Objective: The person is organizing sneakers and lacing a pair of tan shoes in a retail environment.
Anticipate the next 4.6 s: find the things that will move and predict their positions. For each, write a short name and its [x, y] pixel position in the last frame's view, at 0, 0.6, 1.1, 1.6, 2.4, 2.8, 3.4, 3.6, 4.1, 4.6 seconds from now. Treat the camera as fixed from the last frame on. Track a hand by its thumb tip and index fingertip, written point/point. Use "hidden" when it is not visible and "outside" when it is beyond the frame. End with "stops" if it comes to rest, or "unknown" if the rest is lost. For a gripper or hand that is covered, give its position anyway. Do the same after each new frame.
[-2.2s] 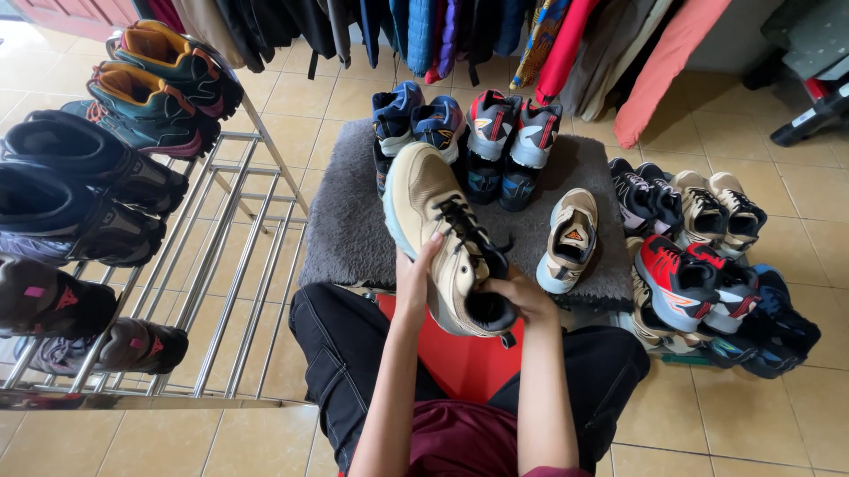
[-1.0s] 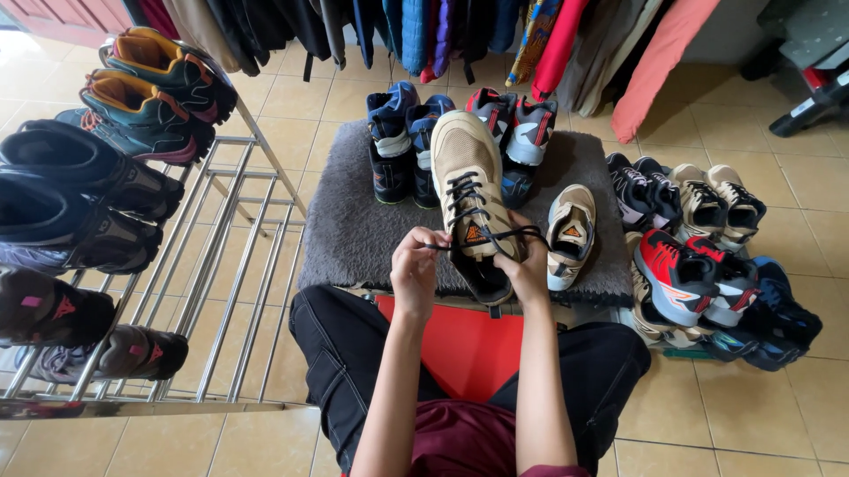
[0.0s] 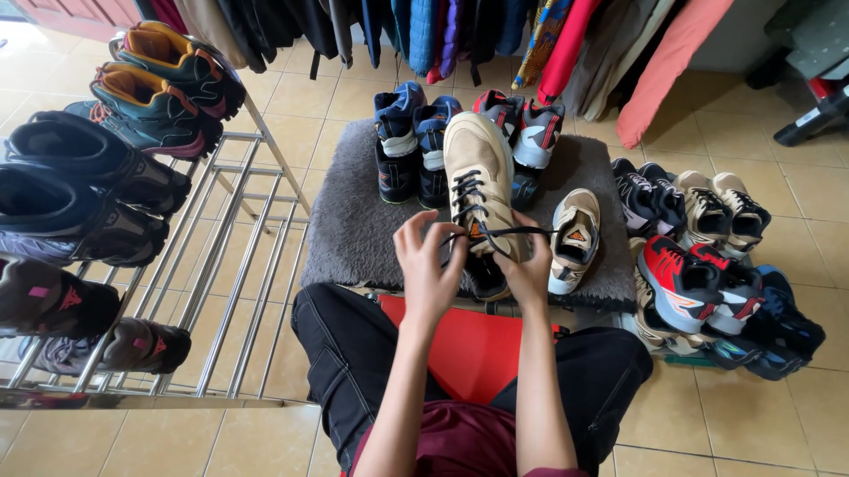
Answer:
tan sneaker with black laces: [480, 203] [467, 204] [474, 205] [445, 225] [396, 220] [391, 221] [446, 240] [458, 258] [475, 271] [464, 252]
left hand: [464, 240]/[459, 234] [436, 244]/[440, 260] [426, 235]/[433, 230] [413, 221]/[449, 229] [399, 225]/[378, 223] [380, 225]/[372, 224] [450, 227]/[432, 230] [468, 239]/[449, 246] [480, 243]/[472, 255] [462, 237]/[452, 242]
right hand: [493, 254]/[506, 212] [480, 252]/[495, 211] [498, 260]/[509, 219] [492, 259]/[499, 251] [454, 269]/[462, 258] [499, 249]/[491, 259] [477, 262]/[473, 251] [484, 274]/[494, 273] [498, 259]/[506, 270] [502, 245]/[512, 253]

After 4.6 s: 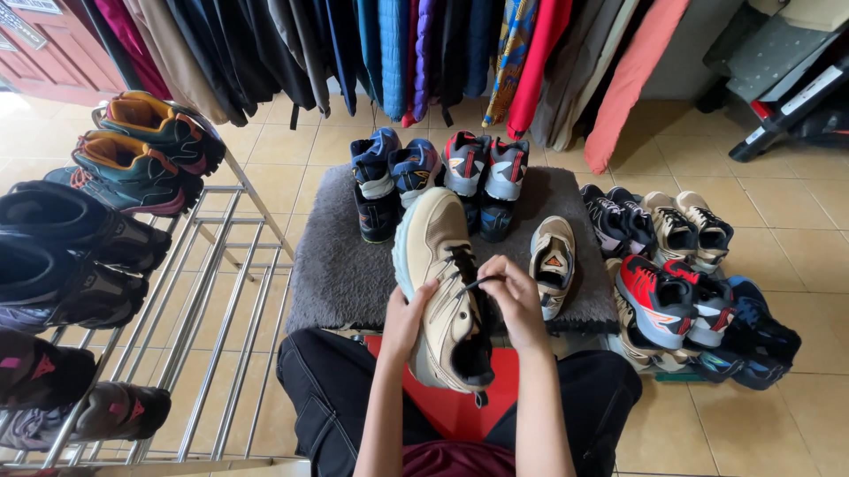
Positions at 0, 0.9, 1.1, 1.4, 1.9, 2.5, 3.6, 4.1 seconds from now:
tan sneaker with black laces: [443, 289] [425, 271] [416, 265] [410, 262] [406, 262] [410, 261] [402, 261] [391, 267]
left hand: [439, 275]/[432, 279] [452, 276]/[412, 262] [440, 283]/[387, 261] [444, 286]/[377, 264] [436, 279]/[368, 265] [448, 280]/[377, 262] [434, 282]/[363, 267] [423, 281]/[357, 270]
right hand: [478, 279]/[488, 286] [491, 270]/[494, 284] [483, 270]/[485, 267] [454, 281]/[454, 276] [491, 265]/[489, 264] [466, 276]/[463, 274] [463, 268]/[464, 277] [494, 259]/[490, 255]

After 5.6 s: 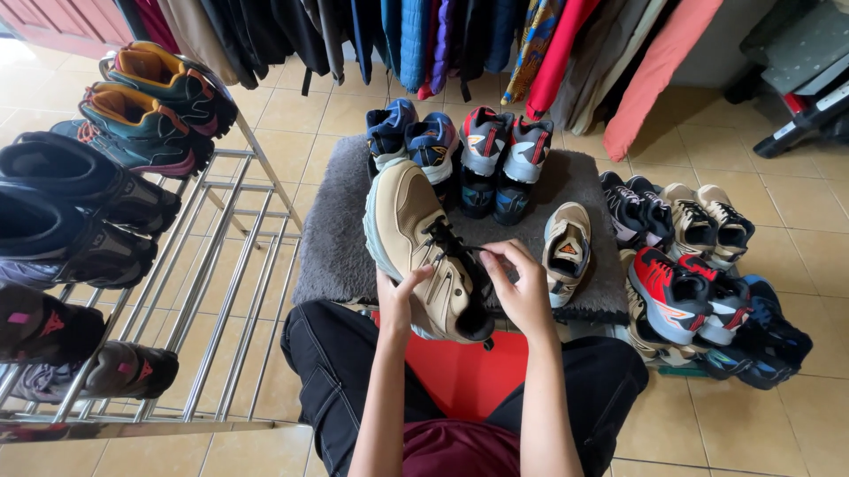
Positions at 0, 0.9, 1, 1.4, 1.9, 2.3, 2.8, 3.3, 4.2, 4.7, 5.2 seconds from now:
tan sneaker with black laces: [423, 252] [445, 270] [450, 267] [470, 262] [464, 270] [468, 272] [474, 274] [496, 268] [499, 262] stops
left hand: [435, 265]/[403, 242] [437, 256]/[421, 232] [437, 265]/[420, 239] [466, 278]/[470, 255] [467, 273]/[468, 271] [467, 270]/[471, 273] [442, 262]/[441, 263] [471, 289]/[464, 277] [474, 280]/[456, 273] [458, 264]/[446, 269] [447, 259]/[433, 252]
right hand: [482, 252]/[479, 249] [469, 234]/[452, 248] [456, 254]/[441, 244] [470, 238]/[452, 243] [472, 255]/[464, 250] [473, 262]/[463, 259] [464, 271]/[476, 246] [473, 273]/[516, 234] [480, 266]/[525, 232] [474, 265]/[519, 230] [479, 258]/[534, 225]

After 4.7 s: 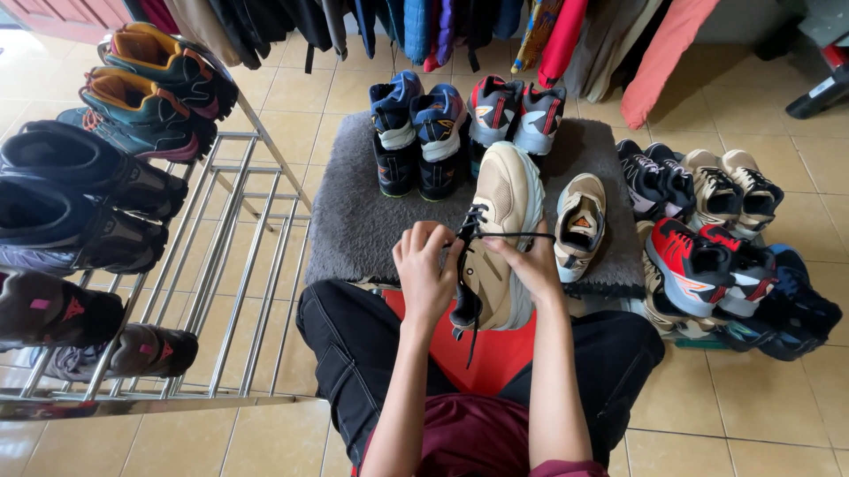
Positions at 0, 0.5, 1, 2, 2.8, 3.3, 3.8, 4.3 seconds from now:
left hand: [463, 242]/[451, 248] [452, 237]/[438, 230] [473, 248]/[461, 251] [466, 250]/[456, 253] [469, 252]/[458, 249] [413, 234]/[420, 236] [454, 249]/[452, 234] [456, 256]/[444, 268]

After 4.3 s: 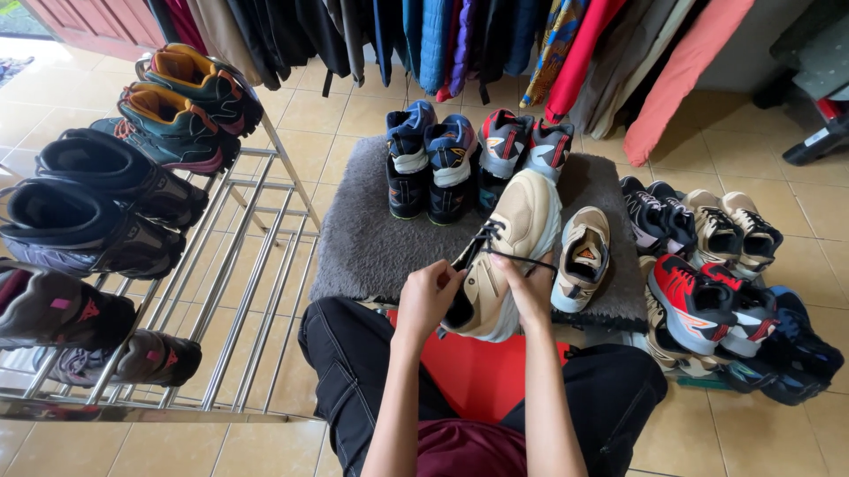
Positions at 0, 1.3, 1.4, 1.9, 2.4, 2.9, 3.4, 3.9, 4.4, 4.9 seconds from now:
tan sneaker with black laces: [505, 256] [426, 238] [410, 238] [383, 241] [397, 239] [419, 248] [451, 262] [453, 282] [464, 288] [456, 278]
left hand: [467, 276]/[454, 287] [437, 259]/[408, 239] [430, 260]/[399, 242] [420, 259]/[390, 246] [435, 260]/[398, 238] [412, 256]/[400, 248] [468, 267]/[445, 245] [475, 268]/[455, 261] [479, 279]/[464, 269] [482, 281]/[451, 258]
right hand: [487, 251]/[537, 225] [529, 253]/[501, 261] [522, 255]/[499, 262] [500, 279]/[492, 290] [488, 264]/[485, 262] [512, 267]/[509, 263] [485, 274]/[476, 257] [469, 292]/[477, 279] [487, 298]/[516, 291] [479, 293]/[494, 286]

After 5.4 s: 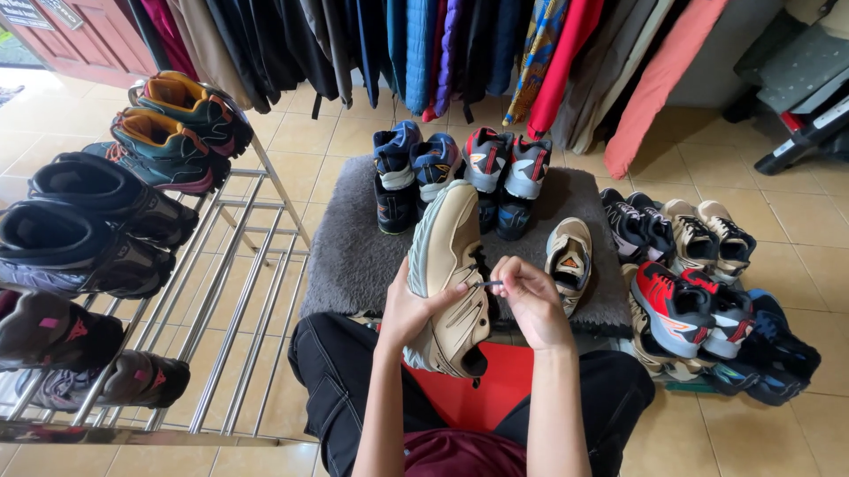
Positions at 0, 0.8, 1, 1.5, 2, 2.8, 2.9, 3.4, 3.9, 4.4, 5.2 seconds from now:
tan sneaker with black laces: [448, 280] [447, 270] [438, 269] [438, 267] [424, 264] [431, 264] [431, 264] [425, 262] [430, 263] stops
left hand: [469, 286]/[432, 260] [475, 285]/[422, 247] [459, 282]/[412, 249] [466, 282]/[403, 241] [449, 275]/[385, 246] [460, 279]/[393, 247] [458, 277]/[393, 245] [449, 273]/[387, 248] [451, 273]/[396, 249] [455, 274]/[398, 250] [460, 272]/[404, 249]
right hand: [504, 276]/[508, 295] [483, 283]/[481, 290] [490, 279]/[485, 288] [467, 278]/[473, 280] [506, 259]/[516, 269] [466, 272]/[466, 271] [474, 270]/[474, 271] [484, 262]/[490, 255] [500, 259]/[499, 264] [461, 267]/[461, 263] [467, 266]/[469, 260]

